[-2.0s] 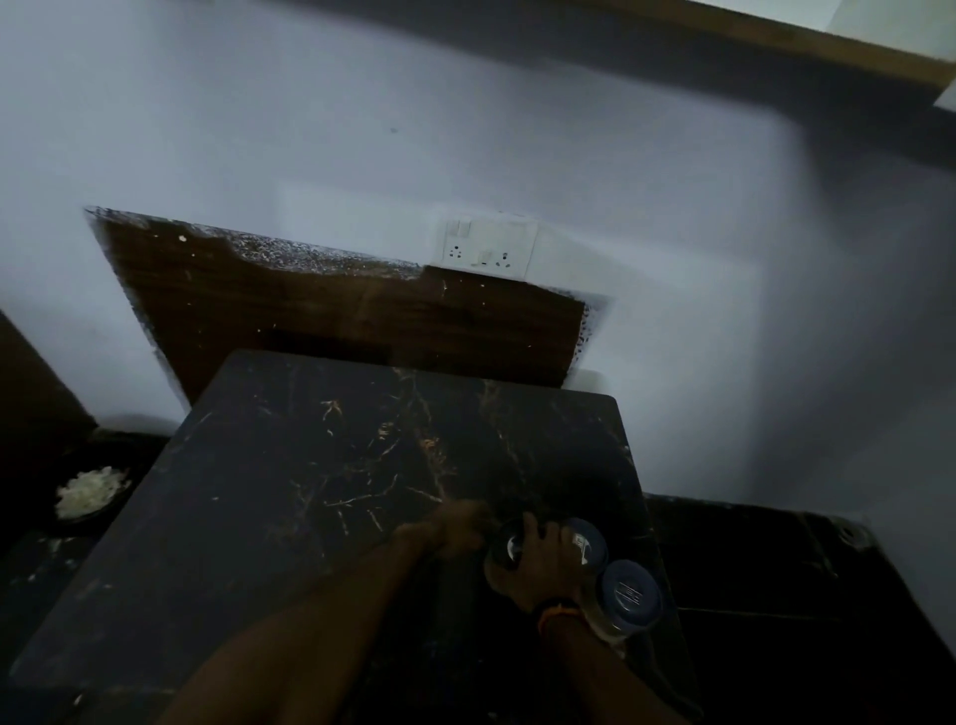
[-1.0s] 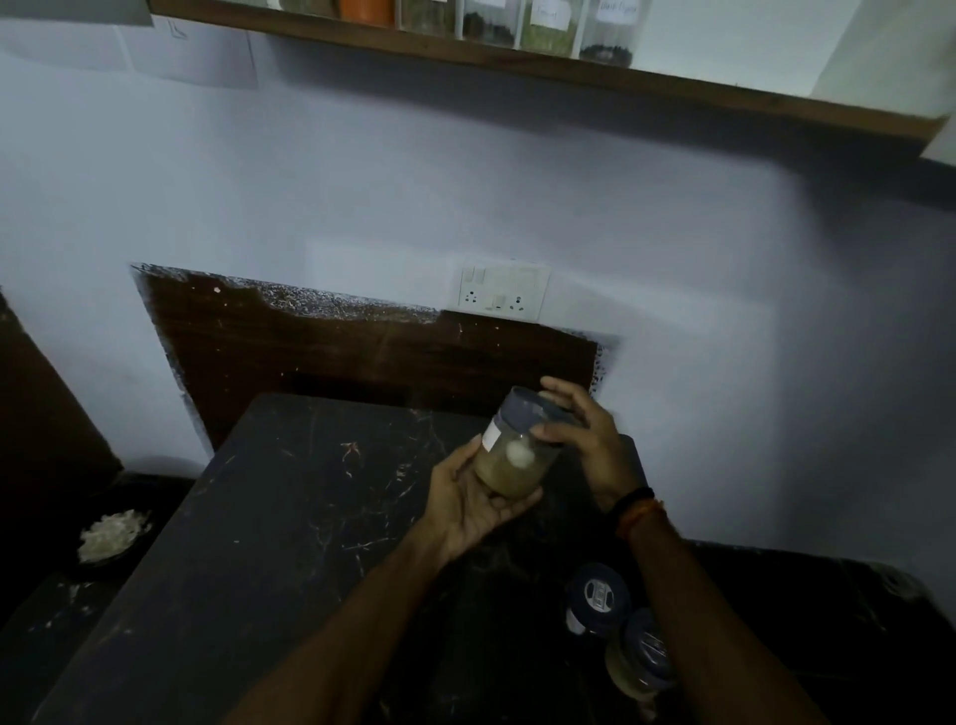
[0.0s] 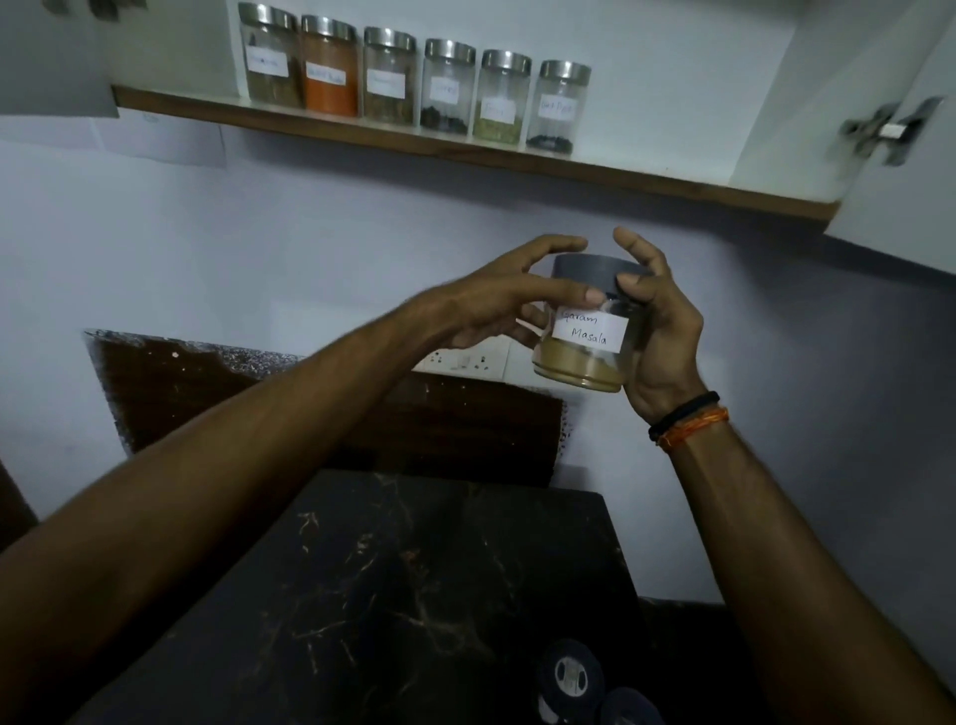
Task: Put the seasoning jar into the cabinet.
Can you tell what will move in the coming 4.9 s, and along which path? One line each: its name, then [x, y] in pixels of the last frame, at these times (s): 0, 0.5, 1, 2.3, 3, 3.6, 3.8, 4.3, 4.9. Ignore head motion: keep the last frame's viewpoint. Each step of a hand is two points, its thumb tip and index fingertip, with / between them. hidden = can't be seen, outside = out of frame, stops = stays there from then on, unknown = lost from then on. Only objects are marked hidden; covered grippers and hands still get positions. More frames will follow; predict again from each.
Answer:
garam masala jar with grey lid: [590, 323] [637, 165] [617, 74] [629, 110] [608, 121] stops
left hand: [585, 301]/[583, 251] [648, 145]/[636, 114] [633, 55]/[609, 33] [644, 107]/[655, 65] [622, 111]/[622, 100] [642, 90]/[652, 47] [648, 114]/[658, 75] [669, 169]/[672, 122] [589, 422]/[593, 388]
right hand: [624, 283]/[616, 241] [714, 99]/[659, 116] [668, 144]/[659, 136] [691, 138]/[683, 164] [695, 137]/[684, 164] [695, 137]/[684, 163] [693, 139]/[684, 168] [674, 172]/[674, 173] [629, 435]/[630, 412]

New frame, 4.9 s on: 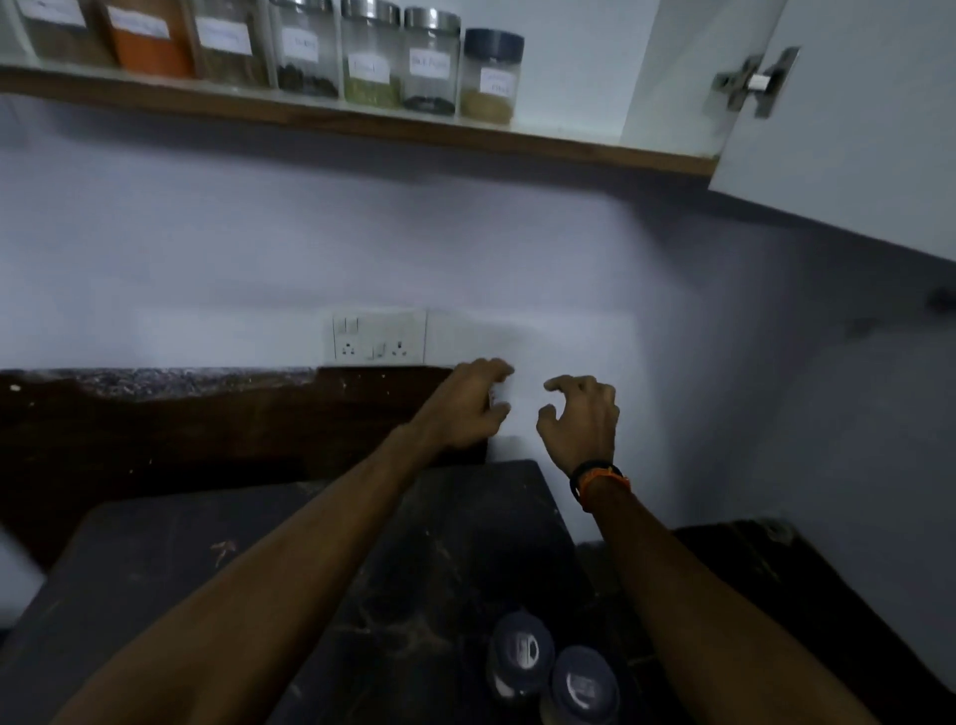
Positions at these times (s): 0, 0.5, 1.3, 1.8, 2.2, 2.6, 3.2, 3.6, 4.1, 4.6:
black pepper jar with grey lid: [518, 658] [518, 658] [494, 647] [446, 581] [452, 536] [465, 519] [482, 396] [507, 240] [521, 24] [545, 13]
left hand: [508, 407]/[509, 370] [477, 608]/[478, 579] [439, 615]/[450, 628] [411, 577]/[446, 580] [441, 562]/[445, 536] [441, 497]/[451, 495] [481, 358]/[478, 344] [509, 205]/[490, 199] outside outside
right hand: [550, 413]/[549, 389] [519, 615]/[533, 580] [474, 652]/[486, 573] [471, 579]/[458, 521] [467, 504]/[466, 488] [479, 480]/[472, 461] [503, 355]/[496, 320] [570, 173]/[530, 176] [597, 94]/[586, 90] [623, 81]/[614, 78]

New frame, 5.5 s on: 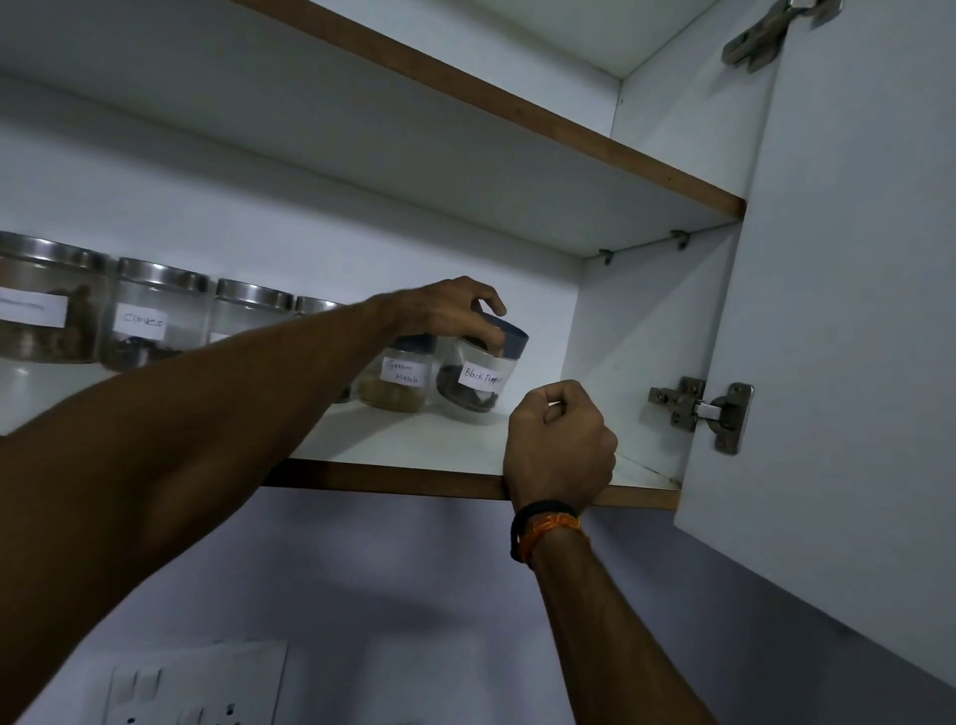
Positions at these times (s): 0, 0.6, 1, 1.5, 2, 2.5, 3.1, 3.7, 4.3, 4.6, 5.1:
black pepper jar with grey lid: [481, 363] [466, 377] [465, 379] [466, 378] [460, 386] stops
left hand: [503, 348]/[505, 317] [477, 367]/[481, 354] [463, 360]/[475, 348] [463, 354]/[470, 340] [488, 403]/[489, 372] [491, 563]/[503, 464] outside outside unknown
right hand: [555, 393]/[540, 398] [552, 395]/[537, 401] [553, 397]/[537, 403] [554, 397]/[536, 405] [526, 403]/[518, 418] [533, 552]/[522, 515] outside outside unknown

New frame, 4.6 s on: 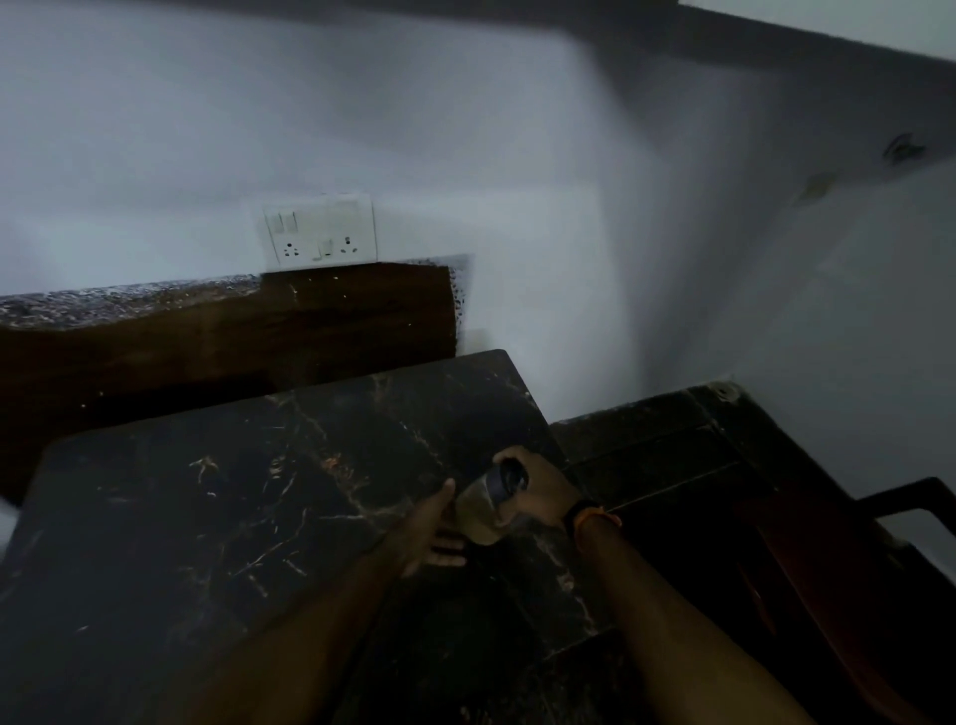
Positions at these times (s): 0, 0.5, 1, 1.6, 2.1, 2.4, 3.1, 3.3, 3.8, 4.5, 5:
coriander powder jar with grey lid: [490, 501] [450, 448] [457, 404] [474, 323] [503, 140] outside outside outside outside outside outside
left hand: [458, 480]/[469, 507] [424, 451]/[445, 447] [476, 443]/[447, 403] [456, 284]/[458, 291] [502, 109]/[491, 110] outside outside outside outside outside outside
right hand: [499, 522]/[495, 466] [470, 464]/[468, 395] [462, 372]/[481, 367] [484, 289]/[498, 266] [514, 97]/[547, 50] outside outside outside outside outside outside

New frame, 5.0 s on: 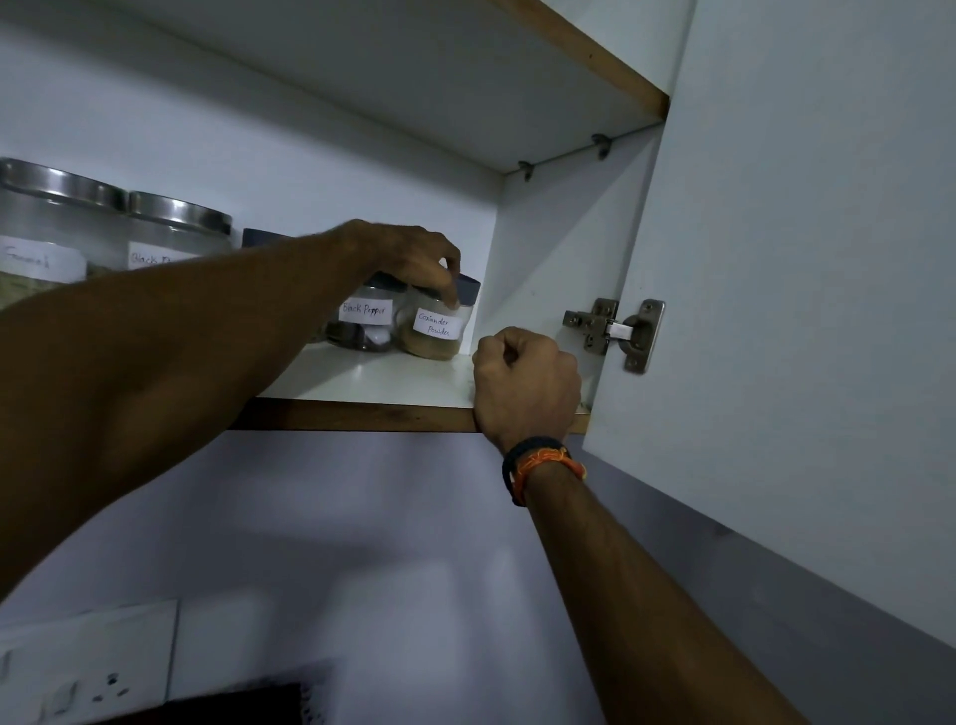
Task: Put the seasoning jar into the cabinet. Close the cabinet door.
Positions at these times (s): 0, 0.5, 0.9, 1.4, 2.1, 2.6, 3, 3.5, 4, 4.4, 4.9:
left hand: [454, 303]/[454, 278] [460, 300]/[457, 273] [459, 301]/[476, 261] [383, 362]/[393, 312] outside unknown
right hand: [497, 335]/[482, 358] [495, 336]/[481, 356] [494, 340]/[480, 367] [468, 367]/[458, 388] outside unknown

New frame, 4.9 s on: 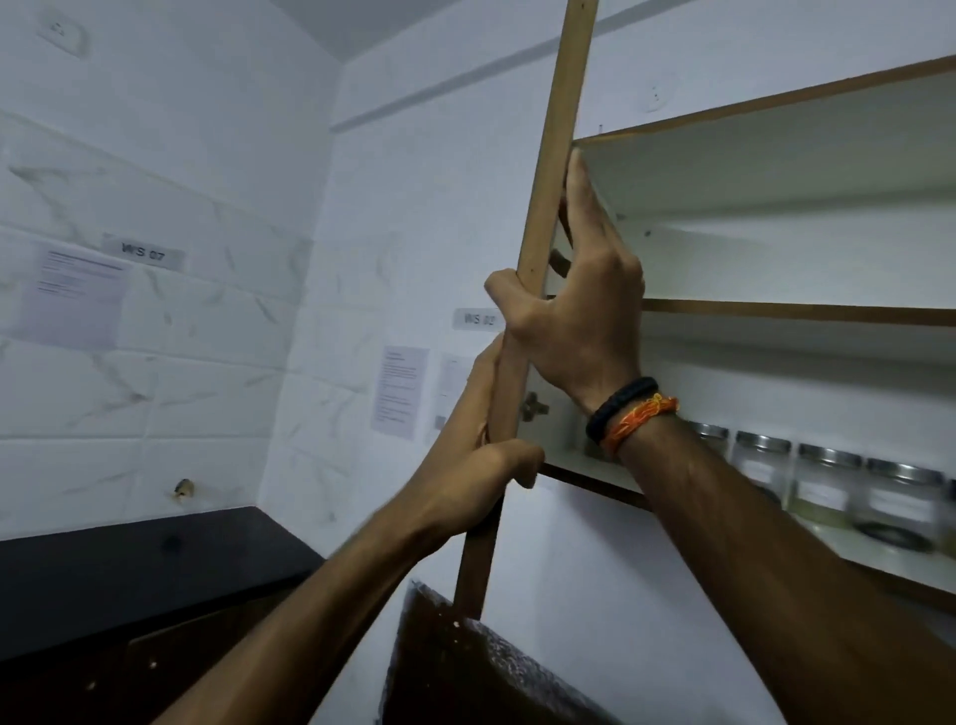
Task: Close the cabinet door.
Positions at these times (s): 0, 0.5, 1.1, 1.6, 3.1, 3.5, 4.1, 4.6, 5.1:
left wooden cabinet door: [530, 284] [689, 318] [693, 327] [673, 333] [867, 414] stops
left hand: [537, 468]/[523, 345] [780, 500]/[689, 371] [834, 558]/[780, 453] [787, 566]/[788, 474] outside unknown
right hand: [498, 268]/[583, 157] [761, 324]/[842, 245] [802, 401]/[814, 333] [814, 450]/[821, 371] outside unknown

